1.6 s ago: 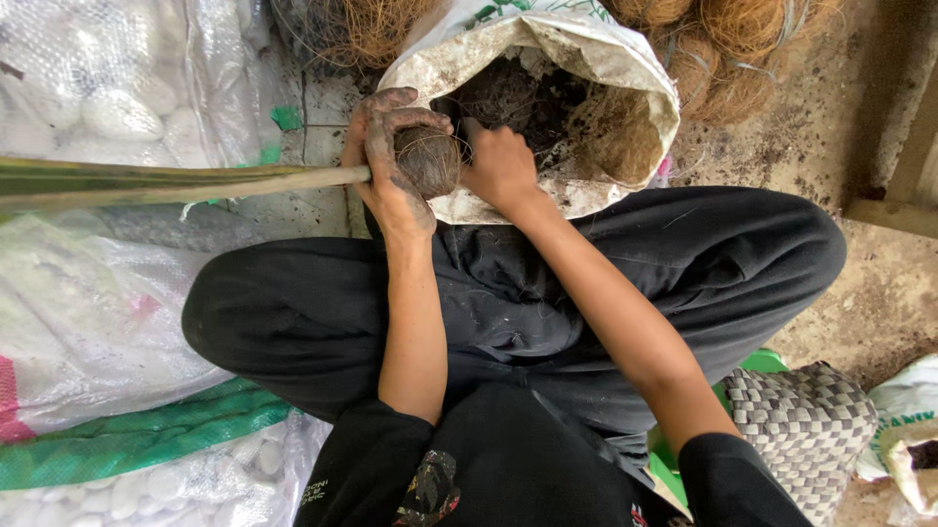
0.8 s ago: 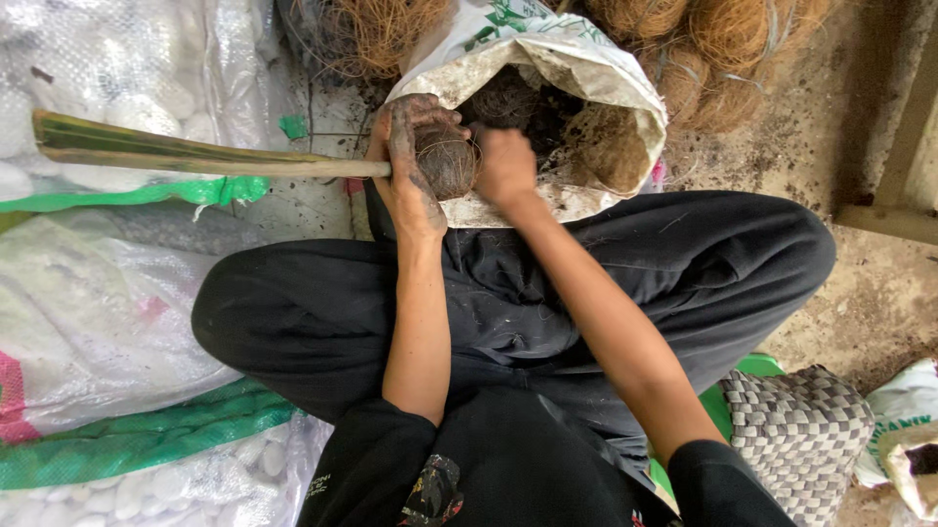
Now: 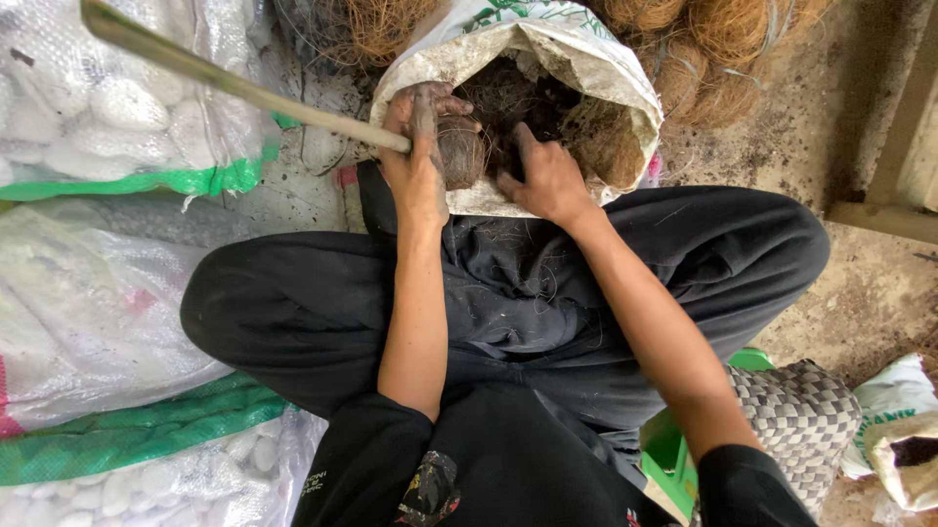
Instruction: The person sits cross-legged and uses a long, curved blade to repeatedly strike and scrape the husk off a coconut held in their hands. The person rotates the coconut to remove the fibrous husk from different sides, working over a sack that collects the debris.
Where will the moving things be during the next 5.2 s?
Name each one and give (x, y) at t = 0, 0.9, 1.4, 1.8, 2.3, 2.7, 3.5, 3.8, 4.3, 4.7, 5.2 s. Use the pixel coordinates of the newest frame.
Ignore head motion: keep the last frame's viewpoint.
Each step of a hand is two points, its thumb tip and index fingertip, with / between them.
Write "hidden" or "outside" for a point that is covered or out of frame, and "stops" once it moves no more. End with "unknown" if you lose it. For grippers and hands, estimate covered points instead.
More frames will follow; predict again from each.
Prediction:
snake plant leaf with soil root ball: (456, 152) (509, 167) (511, 162) (527, 165) (529, 176) (529, 166) (541, 170) (548, 168) (545, 163) (550, 180) (545, 180)
left hand: (424, 111)/(405, 91) (474, 115)/(467, 90) (491, 123)/(518, 104) (520, 136)/(514, 87) (526, 139)/(501, 82) (525, 138)/(531, 117) (528, 141)/(534, 115) (562, 151)/(507, 75) (536, 143)/(525, 99) (548, 150)/(557, 156) (567, 167)/(498, 83)
right hand: (503, 180)/(523, 123) (565, 147)/(566, 128) (557, 192)/(536, 168) (512, 184)/(522, 130) (490, 206)/(518, 137) (508, 193)/(547, 107) (634, 115)/(550, 102) (610, 141)/(537, 110) (597, 136)/(529, 135) (621, 145)/(539, 101) (563, 126)/(529, 157)

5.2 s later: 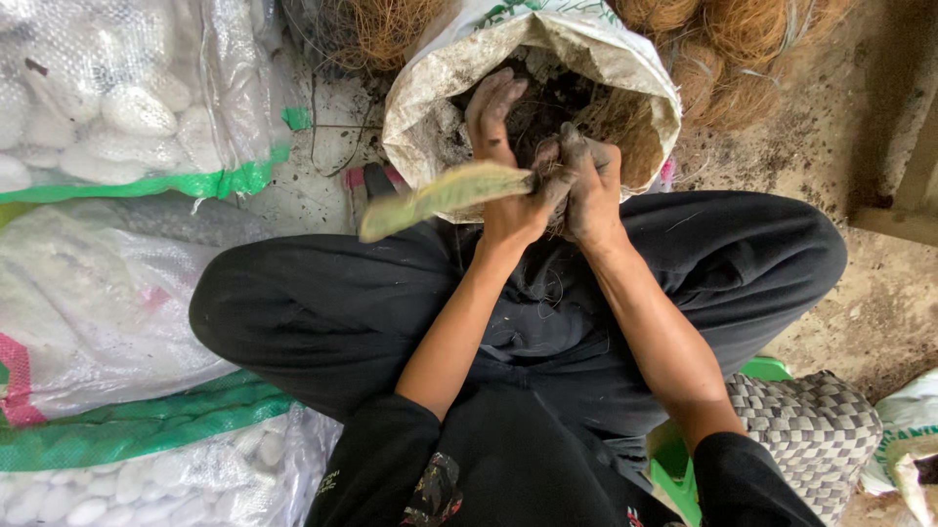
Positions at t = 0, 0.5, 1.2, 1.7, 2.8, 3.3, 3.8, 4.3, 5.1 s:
snake plant leaf with soil root ball: (554, 183) (550, 183) (545, 165) (526, 161) (530, 167) (551, 169) (537, 175) stops
left hand: (575, 170)/(506, 85) (541, 147)/(553, 155) (508, 132)/(528, 84) (508, 142)/(524, 140) (522, 138)/(538, 142) (526, 130)/(515, 95) (526, 143)/(543, 138) (503, 138)/(525, 111) (507, 135)/(527, 110)
right hand: (573, 128)/(539, 159) (645, 139)/(591, 102) (549, 140)/(542, 119) (548, 143)/(554, 94) (568, 162)/(554, 89) (554, 145)/(546, 136) (580, 137)/(534, 90) (558, 153)/(545, 134) (544, 163)/(533, 149)

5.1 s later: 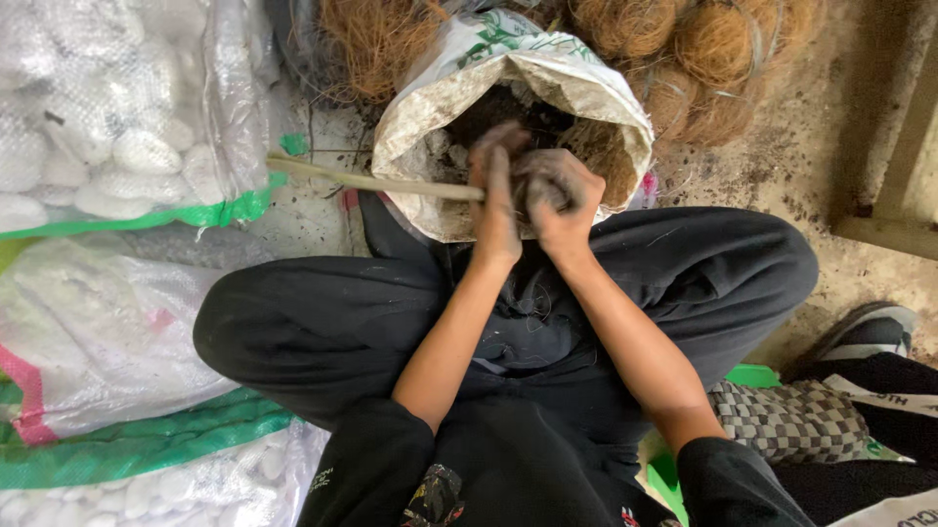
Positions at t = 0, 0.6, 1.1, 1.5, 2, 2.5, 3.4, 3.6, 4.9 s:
left hand: (496, 154)/(516, 130) (522, 173)/(507, 147) (491, 159)/(514, 158) (503, 170)/(484, 126) (501, 160)/(523, 166) (521, 159)/(499, 122) (512, 144)/(506, 117) (486, 145)/(522, 127) (521, 156)/(506, 129)
right hand: (533, 181)/(523, 167) (542, 175)/(520, 148) (516, 197)/(502, 148) (533, 175)/(516, 169) (532, 180)/(520, 129) (543, 178)/(532, 170) (541, 165)/(530, 157) (514, 183)/(513, 155) (542, 158)/(521, 137)

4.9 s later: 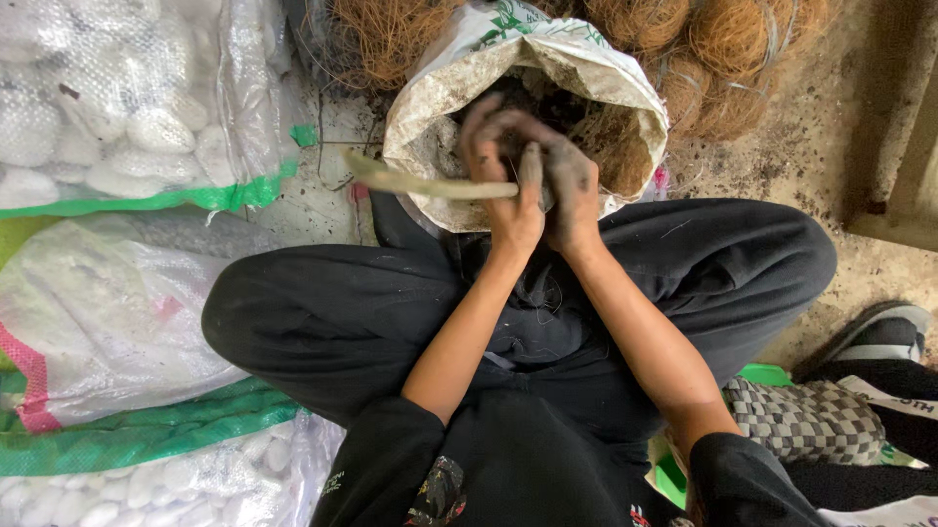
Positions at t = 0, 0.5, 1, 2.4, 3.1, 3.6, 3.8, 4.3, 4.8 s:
snake plant leaf with soil root ball: (541, 181) (524, 179) (538, 175) (542, 187) (540, 184) (514, 183) (531, 186) (523, 193) (534, 194)
left hand: (530, 148)/(516, 121) (496, 147)/(520, 137) (507, 133)/(508, 109) (526, 159)/(503, 111) (516, 158)/(524, 135) (482, 148)/(511, 148) (504, 160)/(527, 149) (501, 146)/(524, 121) (510, 159)/(499, 111)
right hand: (551, 151)/(530, 130) (528, 181)/(532, 121) (541, 164)/(531, 152) (559, 156)/(524, 132) (549, 155)/(532, 118) (514, 185)/(514, 130) (575, 162)/(541, 98) (517, 188)/(510, 165) (539, 161)/(524, 162)

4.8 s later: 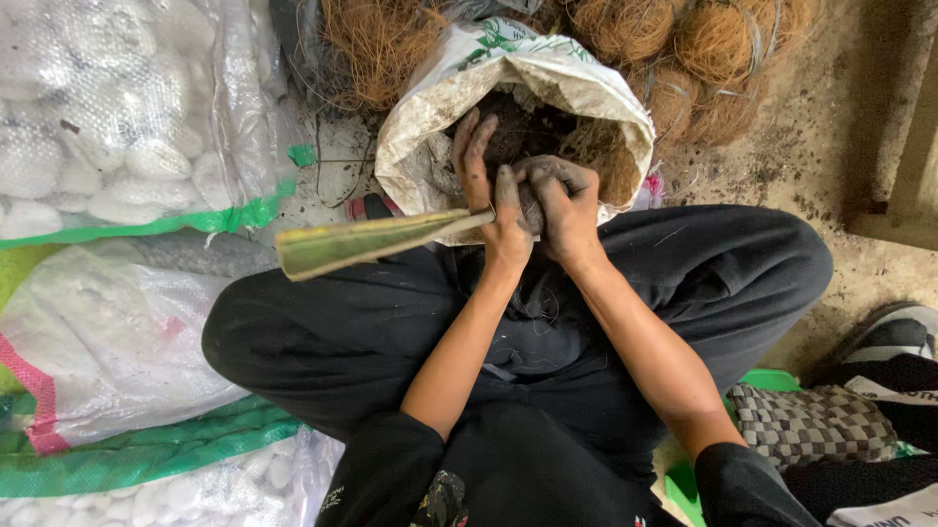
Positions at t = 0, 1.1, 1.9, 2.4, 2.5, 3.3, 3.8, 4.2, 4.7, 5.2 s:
snake plant leaf with soil root ball: (531, 205) (516, 203) (519, 207) (538, 211) (540, 215) (469, 187) (475, 185) (478, 183) (490, 187) (507, 201)
left hand: (504, 171)/(492, 125) (495, 168)/(516, 140) (500, 175)/(517, 137) (525, 181)/(489, 129) (524, 183)/(486, 126) (452, 150)/(455, 129) (466, 148)/(459, 122) (469, 145)/(462, 124) (489, 147)/(480, 127) (519, 158)/(500, 141)
right hand: (534, 172)/(520, 174) (514, 219)/(508, 156) (524, 227)/(510, 161) (553, 180)/(530, 157) (549, 185)/(529, 188) (508, 168)/(531, 117) (492, 156)/(509, 95) (501, 147)/(517, 86) (512, 138)/(541, 105) (551, 160)/(548, 144)

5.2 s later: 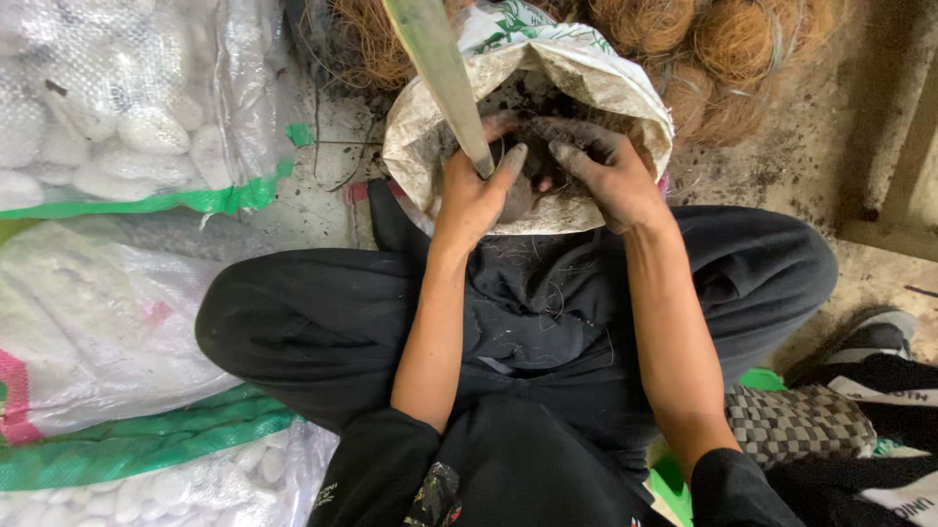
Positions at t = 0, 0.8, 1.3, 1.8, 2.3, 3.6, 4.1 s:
left hand: (524, 150)/(503, 131) (499, 144)/(481, 132) (498, 144)/(488, 116) (502, 152)/(479, 138) (504, 162)/(498, 146) (497, 151)/(499, 120) (506, 143)/(518, 105)
right hand: (557, 153)/(553, 137) (559, 145)/(568, 116) (570, 151)/(566, 125) (554, 149)/(553, 123) (578, 146)/(568, 123) (500, 190)/(515, 131) (484, 213)/(515, 143)

